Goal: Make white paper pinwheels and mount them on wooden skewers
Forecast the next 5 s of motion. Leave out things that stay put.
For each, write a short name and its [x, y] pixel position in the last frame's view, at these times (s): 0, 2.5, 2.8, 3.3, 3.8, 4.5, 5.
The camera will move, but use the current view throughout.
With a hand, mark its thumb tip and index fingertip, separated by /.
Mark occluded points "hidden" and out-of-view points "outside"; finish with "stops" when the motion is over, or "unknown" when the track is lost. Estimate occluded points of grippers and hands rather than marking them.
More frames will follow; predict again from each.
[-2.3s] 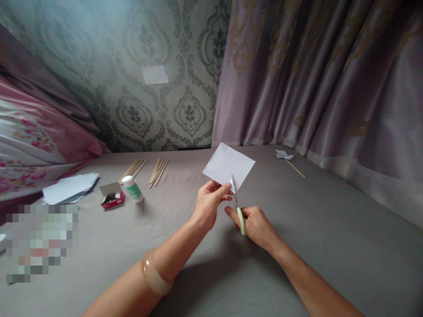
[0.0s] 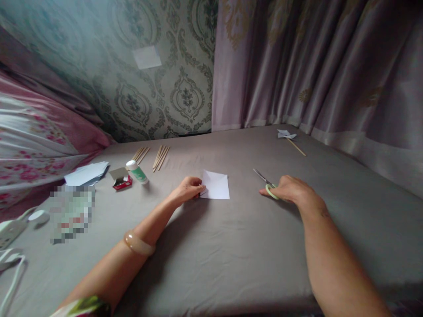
green-handled scissors: [268, 184] [280, 180] stops
green and white glue stick: [137, 173] [137, 172] [137, 171] [177, 165] [209, 183] [234, 162] [223, 168]
left hand: [208, 188]/[203, 192] [147, 176]/[139, 175] [148, 175]/[140, 175] [186, 171]/[181, 173] [218, 191]/[207, 193] [224, 206]/[218, 201] [225, 208]/[218, 206]
right hand: [261, 191]/[278, 197] [224, 197]/[217, 197] [224, 197]/[217, 197] [224, 185]/[219, 184] [212, 201]/[216, 186] [234, 169]/[239, 164] [220, 168]/[221, 161]

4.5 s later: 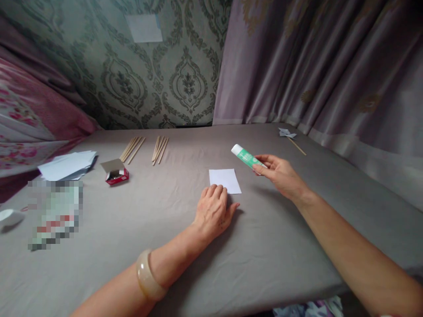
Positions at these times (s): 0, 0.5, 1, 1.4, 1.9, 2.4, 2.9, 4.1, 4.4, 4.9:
green and white glue stick: [247, 158] [234, 164] [226, 169] [226, 169] [226, 169] [227, 171] [228, 169] [230, 170] [233, 164] [231, 171]
right hand: [251, 166]/[252, 161] [233, 164]/[233, 156] [226, 170]/[221, 161] [225, 170]/[220, 163] [223, 170]/[225, 165] [227, 171]/[220, 163] [226, 170]/[227, 164] [229, 169]/[225, 162] [233, 160]/[232, 154] [231, 172]/[226, 164]

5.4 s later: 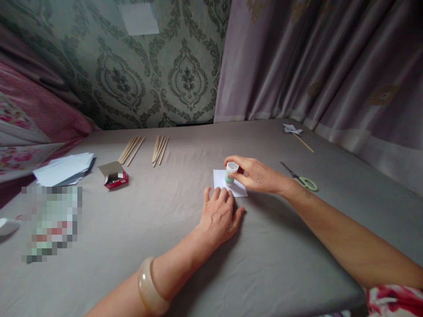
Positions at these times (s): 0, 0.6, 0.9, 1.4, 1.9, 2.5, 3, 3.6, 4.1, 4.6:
green and white glue stick: [231, 173] [242, 166] [235, 173] [231, 168] [242, 161] [239, 176] [194, 170] [122, 171] [131, 167] [133, 169]
left hand: [243, 208]/[233, 195] [243, 208]/[234, 195] [243, 208]/[234, 195] [244, 208]/[233, 195] [243, 208]/[234, 198] [240, 190]/[231, 178] [208, 177]/[202, 172] [134, 175]/[129, 175] [140, 170]/[135, 172] [145, 181]/[136, 186]
right hand: [231, 174]/[224, 167] [242, 166]/[240, 158] [234, 176]/[229, 167] [230, 169]/[227, 161] [242, 159]/[243, 152] [246, 177]/[246, 178] [241, 195]/[232, 199] [239, 207]/[227, 202] [240, 209]/[227, 203] [268, 172]/[264, 173]

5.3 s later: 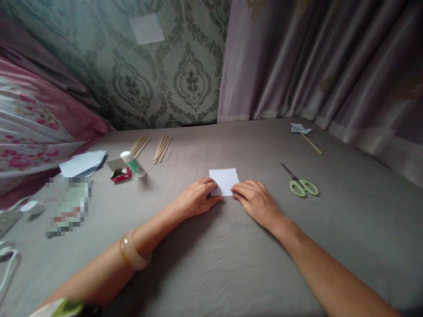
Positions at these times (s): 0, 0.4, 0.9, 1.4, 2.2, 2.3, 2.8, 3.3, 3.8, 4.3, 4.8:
right hand: [234, 196]/[230, 195] [236, 191]/[231, 192] [226, 193]/[224, 196] [228, 186]/[226, 188] [229, 184]/[225, 183] [229, 184]/[225, 183] [229, 184]/[224, 182] [230, 184]/[223, 182] [229, 185]/[224, 182] [229, 185]/[223, 183] [231, 182]/[224, 184]

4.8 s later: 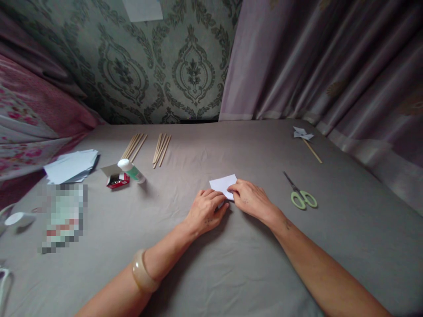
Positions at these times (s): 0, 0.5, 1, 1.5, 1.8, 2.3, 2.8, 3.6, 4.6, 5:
left hand: [227, 205]/[228, 202] [226, 208]/[225, 203] [222, 206]/[224, 202] [222, 199]/[223, 199] [223, 193]/[223, 195] [225, 193]/[225, 195] [225, 193]/[224, 195] [224, 191]/[224, 194] [223, 201]/[222, 194] [221, 203]/[221, 197]
right hand: [235, 191]/[227, 192] [236, 191]/[226, 191] [237, 197]/[229, 192] [231, 198]/[229, 201] [231, 196]/[230, 199] [232, 195]/[231, 197] [239, 195]/[230, 191] [238, 194]/[228, 195] [238, 189]/[226, 190] [248, 188]/[236, 184]

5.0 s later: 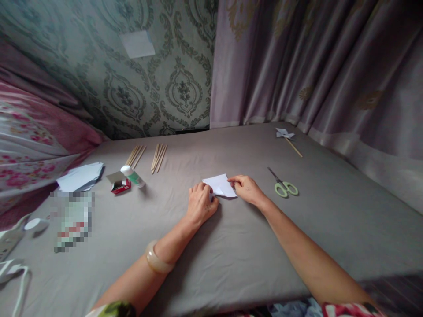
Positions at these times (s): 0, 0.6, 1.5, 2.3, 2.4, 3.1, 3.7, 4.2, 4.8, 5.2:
left hand: [212, 199]/[213, 194] [203, 191]/[211, 190] [208, 193]/[217, 193] [209, 195]/[215, 196] [210, 197]/[216, 195] [216, 197]/[219, 197] stops
right hand: [236, 184]/[226, 182] [231, 202]/[226, 193] [220, 198]/[217, 196] [220, 195]/[219, 196] [221, 194]/[220, 196] [223, 198]/[221, 197] [224, 192]/[222, 192] [222, 191]/[220, 192] stops

